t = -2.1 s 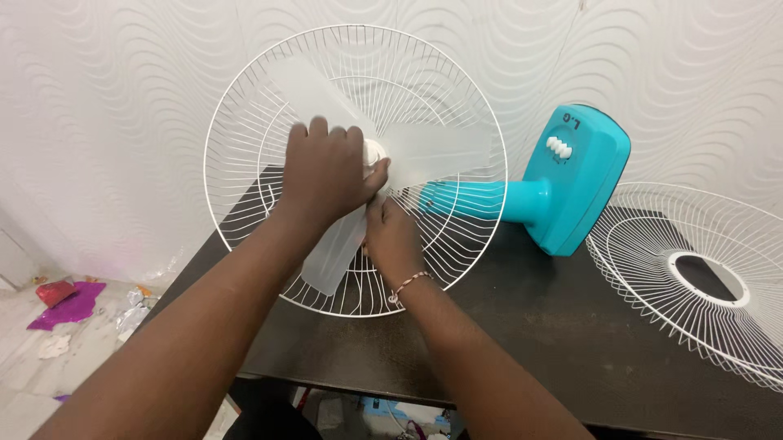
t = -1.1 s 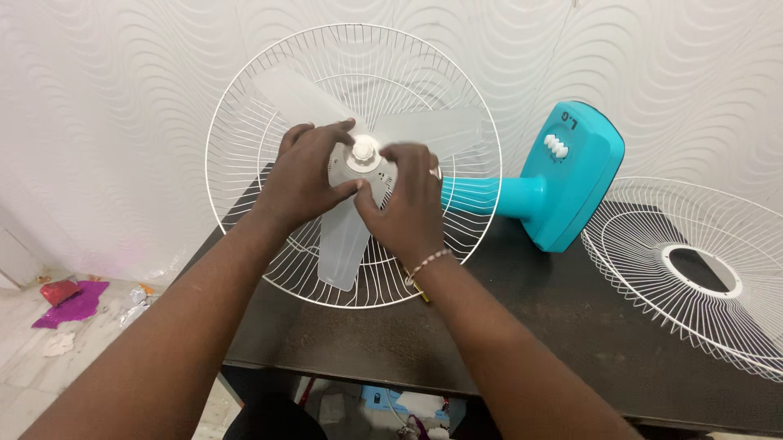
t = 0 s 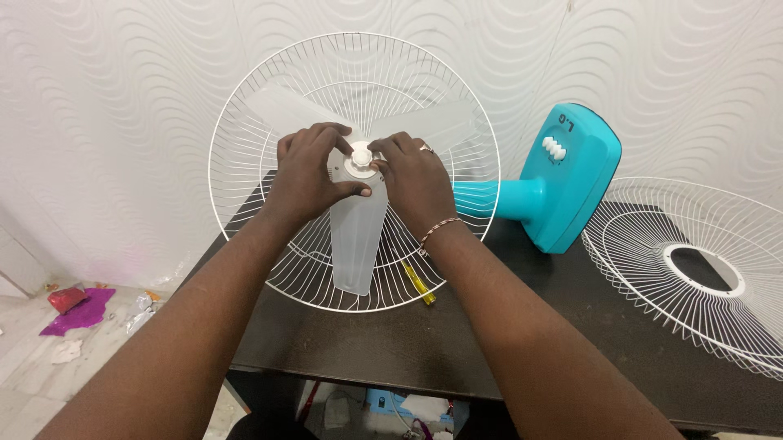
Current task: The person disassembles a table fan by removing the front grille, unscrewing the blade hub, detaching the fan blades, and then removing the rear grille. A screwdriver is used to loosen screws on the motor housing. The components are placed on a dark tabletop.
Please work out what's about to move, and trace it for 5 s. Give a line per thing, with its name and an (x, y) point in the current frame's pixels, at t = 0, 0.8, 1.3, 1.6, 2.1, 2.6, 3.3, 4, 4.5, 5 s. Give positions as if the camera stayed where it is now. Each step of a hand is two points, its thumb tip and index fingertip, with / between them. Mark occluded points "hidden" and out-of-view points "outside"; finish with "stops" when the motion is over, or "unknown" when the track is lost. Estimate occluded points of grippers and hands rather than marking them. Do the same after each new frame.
left hand: (370, 202)/(348, 151) (364, 178)/(367, 147) (368, 178)/(351, 153) (371, 175)/(347, 157) (365, 219)/(346, 134) (357, 204)/(345, 128) (375, 222)/(354, 134) (358, 212)/(353, 134) (357, 209)/(361, 125) (354, 213)/(350, 117)
right hand: (375, 167)/(374, 151) (377, 170)/(377, 153) (373, 184)/(384, 141) (371, 187)/(377, 152) (346, 166)/(371, 148) (361, 175)/(365, 151) (342, 159)/(374, 159) (344, 167)/(362, 144) (343, 166)/(386, 163) (343, 182)/(385, 155)

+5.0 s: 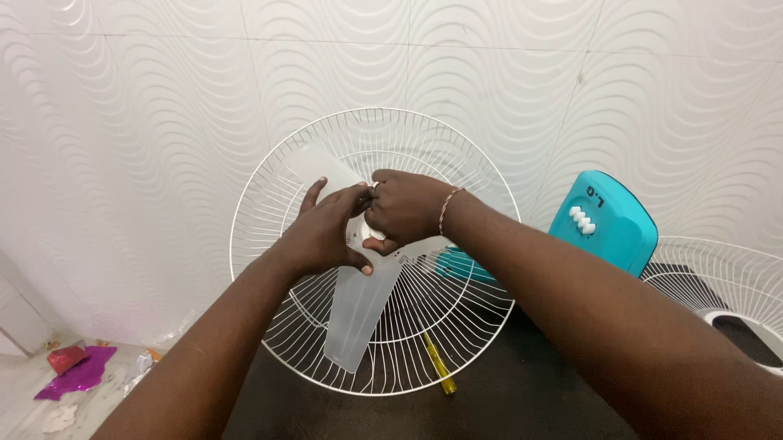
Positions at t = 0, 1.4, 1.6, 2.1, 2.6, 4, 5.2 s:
right hand: (361, 249)/(403, 220) (367, 241)/(400, 215) (357, 228)/(400, 223) (391, 247)/(381, 212) (372, 239)/(390, 216) (374, 254)/(399, 218) (375, 254)/(393, 212)

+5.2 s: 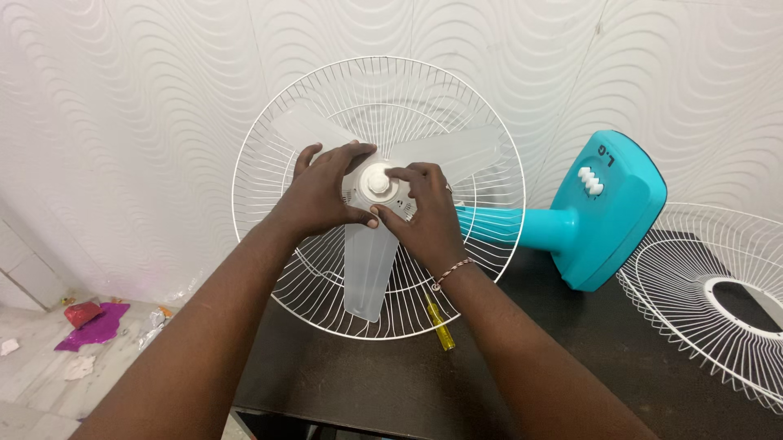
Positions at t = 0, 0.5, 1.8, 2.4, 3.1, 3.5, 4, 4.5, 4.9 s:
white blade cap knob: (378, 182) (383, 188) (734, 279) hidden hidden (655, 323) stops
left hand: (377, 236)/(370, 150) (382, 231)/(371, 150) (414, 225)/(419, 190) (390, 199)/(378, 176) (330, 191)/(307, 201) (371, 181)/(373, 192) (375, 180)/(372, 182) stops
right hand: (375, 215)/(394, 173) (382, 210)/(396, 182) (695, 274)/(766, 273) (639, 302)/(654, 323) (645, 285)/(643, 299) (441, 222)/(450, 218) (386, 176)/(442, 190) (380, 188)/(394, 199) (378, 184)/(383, 196)

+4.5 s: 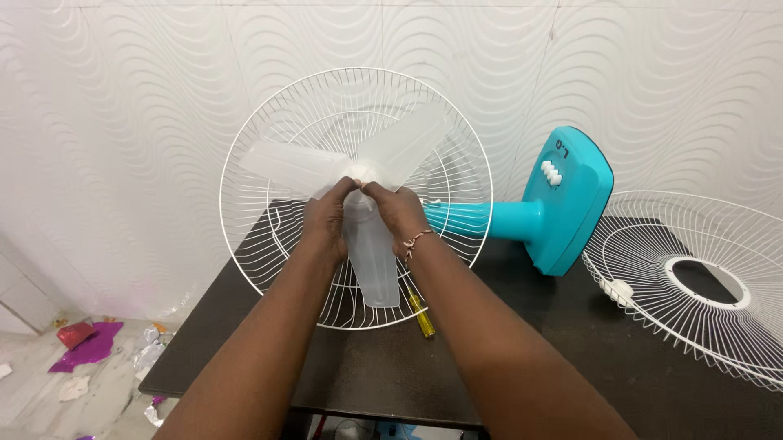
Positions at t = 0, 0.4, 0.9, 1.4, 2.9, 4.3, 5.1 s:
translucent three-blade fan propeller: (358, 183) (359, 181) (360, 182) (357, 180) (753, 132) (731, 280) (721, 272)
left hand: (358, 183)/(359, 185) (358, 181)/(356, 184) (356, 182)/(351, 184) (327, 182)/(342, 185) (628, 229)/(618, 178) (603, 335)/(619, 310) (373, 200)/(373, 174)
right hand: (363, 185)/(377, 196) (361, 181)/(367, 192) (367, 189)/(366, 190) (374, 193)/(370, 190) (776, 153)/(778, 146) (678, 245)/(678, 250) (446, 187)/(450, 165)

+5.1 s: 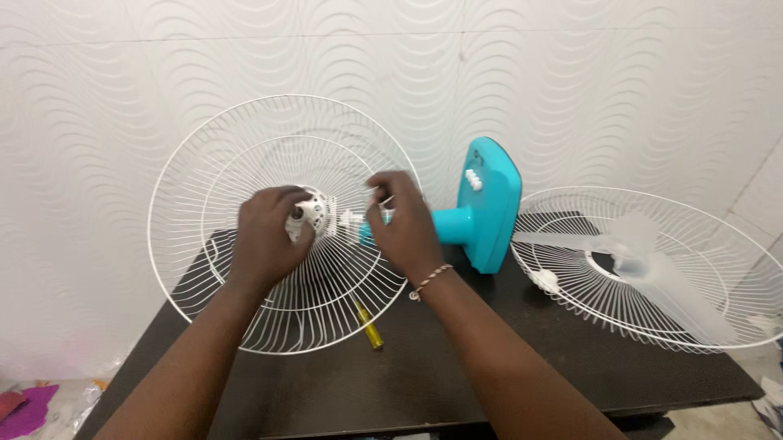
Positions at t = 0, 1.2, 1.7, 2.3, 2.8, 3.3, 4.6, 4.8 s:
left hand: (309, 224)/(307, 200) (310, 253)/(282, 226) (314, 257)/(283, 225) (314, 256)/(283, 223) (303, 241)/(284, 207) (314, 234)/(303, 206) (315, 235)/(307, 209) (319, 228)/(303, 208)
right hand: (374, 204)/(375, 184) (314, 233)/(300, 198) (320, 234)/(302, 198) (317, 232)/(301, 194) (315, 224)/(308, 199) (331, 224)/(340, 178) (333, 223)/(336, 186) (333, 221)/(336, 187)

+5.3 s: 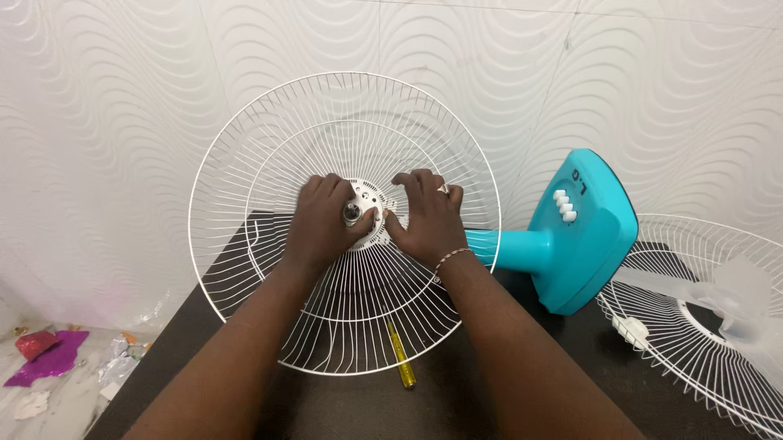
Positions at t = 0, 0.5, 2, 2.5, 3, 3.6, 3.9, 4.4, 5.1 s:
left hand: (373, 214)/(351, 196) (364, 213)/(346, 196) (365, 225)/(331, 222) (363, 231)/(336, 218) (347, 227)/(349, 189) (359, 236)/(337, 202) (371, 228)/(331, 221) (353, 231)/(341, 190) (350, 238)/(357, 191)

